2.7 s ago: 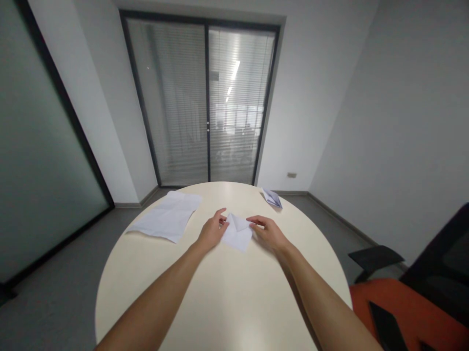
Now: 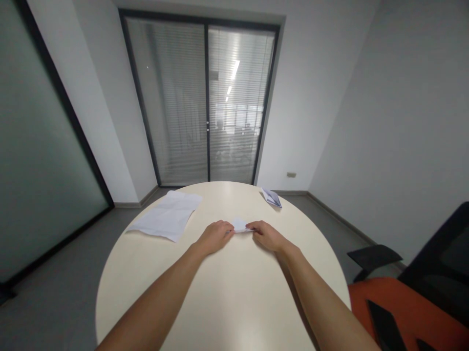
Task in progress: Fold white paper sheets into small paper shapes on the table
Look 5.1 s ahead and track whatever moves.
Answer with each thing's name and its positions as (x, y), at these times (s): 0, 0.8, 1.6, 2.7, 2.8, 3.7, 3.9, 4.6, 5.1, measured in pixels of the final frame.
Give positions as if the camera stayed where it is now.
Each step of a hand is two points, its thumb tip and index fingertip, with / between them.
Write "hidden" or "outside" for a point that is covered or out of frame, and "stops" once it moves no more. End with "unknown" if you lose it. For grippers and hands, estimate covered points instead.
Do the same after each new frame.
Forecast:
left hand: (234, 232)/(236, 234) (228, 231)/(234, 219) (233, 234)/(236, 232) (234, 237)/(239, 229) (235, 237)/(239, 230) (235, 237)/(239, 230) (234, 236)/(238, 232) (232, 235)/(234, 232) (231, 232)/(235, 230)
right hand: (257, 234)/(245, 231) (252, 227)/(246, 221) (249, 233)/(242, 230) (246, 237)/(241, 236) (245, 237)/(239, 237) (245, 240)/(239, 239) (249, 237)/(244, 237) (249, 235)/(247, 234) (249, 232)/(247, 231)

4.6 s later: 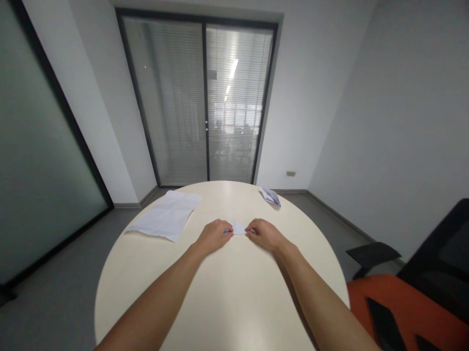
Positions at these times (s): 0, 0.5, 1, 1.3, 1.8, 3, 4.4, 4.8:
left hand: (232, 234)/(234, 231) (231, 231)/(234, 229) (229, 228)/(235, 227) (229, 227)/(236, 220) (227, 225)/(233, 215) (226, 227)/(230, 223) (236, 238)/(239, 230) (235, 236)/(239, 230)
right hand: (248, 233)/(246, 232) (248, 231)/(246, 230) (248, 224)/(246, 224) (249, 221)/(246, 219) (247, 224)/(244, 212) (243, 233)/(235, 227) (241, 239)/(236, 231) (241, 241)/(236, 225)

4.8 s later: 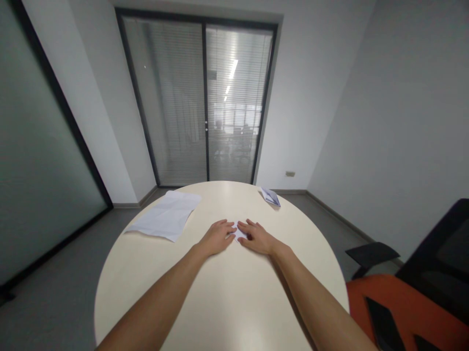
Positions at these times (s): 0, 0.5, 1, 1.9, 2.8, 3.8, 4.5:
left hand: (234, 236)/(238, 230) (234, 236)/(238, 232) (237, 242)/(236, 233) (230, 233)/(235, 232) (231, 234)/(236, 231) (237, 237)/(237, 222) (237, 221)/(237, 221)
right hand: (239, 241)/(235, 225) (241, 237)/(239, 236) (242, 241)/(237, 234) (247, 235)/(239, 236) (251, 234)/(238, 232) (243, 237)/(238, 217) (243, 222)/(238, 219)

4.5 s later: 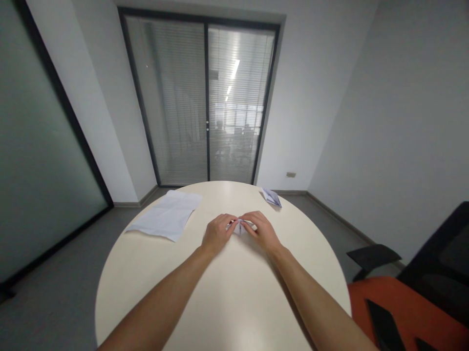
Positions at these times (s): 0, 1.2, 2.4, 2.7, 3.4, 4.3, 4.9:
folded white paper boat: (240, 226) (237, 212) (241, 229) (242, 230) (238, 230) stops
left hand: (237, 222)/(237, 222) (213, 206)/(213, 207) (235, 232)/(241, 228) (235, 234)/(241, 231) (234, 235)/(240, 229) (231, 232)/(236, 230) (228, 237)/(238, 235)
right hand: (243, 223)/(238, 220) (261, 209)/(259, 210) (256, 225)/(255, 223) (256, 225)/(253, 221) (243, 234)/(236, 233) (245, 235)/(234, 232) (249, 236)/(241, 235)

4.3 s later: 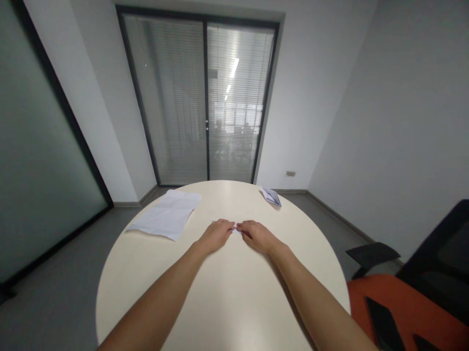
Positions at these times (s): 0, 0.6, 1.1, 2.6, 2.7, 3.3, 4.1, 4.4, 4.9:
folded white paper boat: (236, 228) (237, 228) (237, 228) (237, 217) (231, 219) (238, 232) (239, 228) (239, 226) (238, 223)
left hand: (231, 231)/(236, 229) (228, 236)/(239, 234) (229, 230)/(230, 225) (228, 222)/(229, 220) (226, 221)/(226, 217) (233, 221)/(235, 233) (232, 232)/(236, 222) (231, 232)/(239, 224) (231, 232)/(235, 222)
right hand: (245, 234)/(235, 231) (249, 235)/(242, 234) (247, 233)/(243, 225) (253, 219)/(251, 208) (251, 221)/(249, 210) (239, 233)/(239, 220) (241, 235)/(242, 223) (245, 235)/(241, 223) (250, 234)/(243, 224)

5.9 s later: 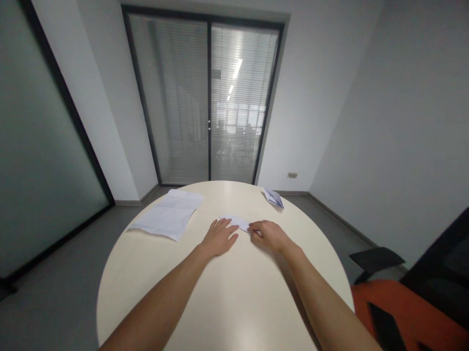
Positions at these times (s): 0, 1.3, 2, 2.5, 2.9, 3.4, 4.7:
folded white paper boat: (241, 225) (271, 191) (266, 190) (269, 191) (268, 191) (273, 196) (273, 196)
stack of flat white paper sheets: (169, 214) (169, 214) (169, 214) (169, 214) (169, 214) (169, 214) (232, 232)
left hand: (236, 235)/(238, 227) (233, 229)/(231, 214) (233, 226)/(230, 213) (233, 227)/(231, 213) (233, 227)/(231, 213) (218, 218)/(214, 206) (225, 227)/(224, 224)
right hand: (255, 234)/(246, 231) (279, 193)/(280, 194) (275, 191)/(275, 192) (273, 198)/(273, 193) (269, 199)/(271, 193) (250, 210)/(250, 210) (237, 228)/(238, 225)

